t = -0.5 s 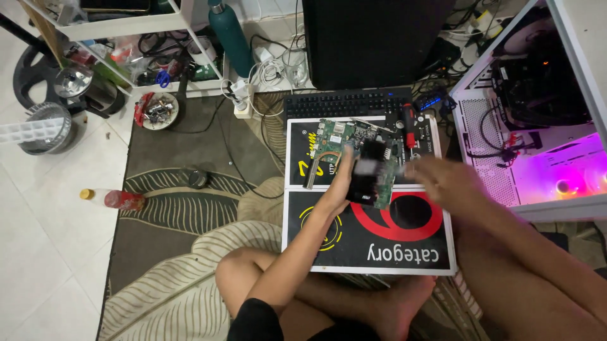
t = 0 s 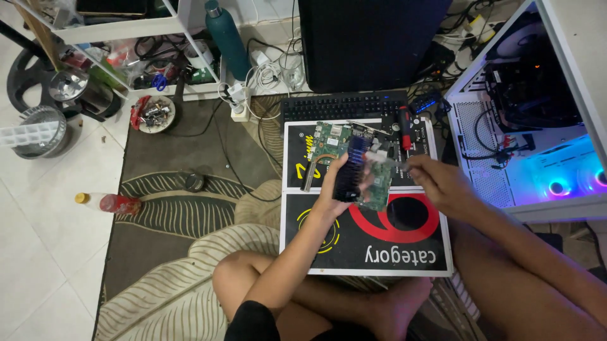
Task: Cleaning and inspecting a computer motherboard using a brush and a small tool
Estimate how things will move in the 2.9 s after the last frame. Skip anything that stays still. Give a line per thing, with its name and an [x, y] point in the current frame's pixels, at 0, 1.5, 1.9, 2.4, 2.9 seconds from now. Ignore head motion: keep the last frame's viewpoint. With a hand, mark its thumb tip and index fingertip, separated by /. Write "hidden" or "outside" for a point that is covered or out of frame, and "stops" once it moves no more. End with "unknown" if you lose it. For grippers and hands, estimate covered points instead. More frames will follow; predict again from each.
small cleaning brush: [393, 163] [392, 154] [369, 201] stops
left hand: [343, 148]/[368, 155] [349, 148]/[364, 139] [350, 147]/[363, 139] [350, 148]/[364, 138] [339, 148]/[359, 141]
right hand: [416, 172]/[407, 167] [417, 172]/[411, 161] [395, 205]/[387, 200] [396, 205]/[385, 197] [397, 210]/[388, 204]

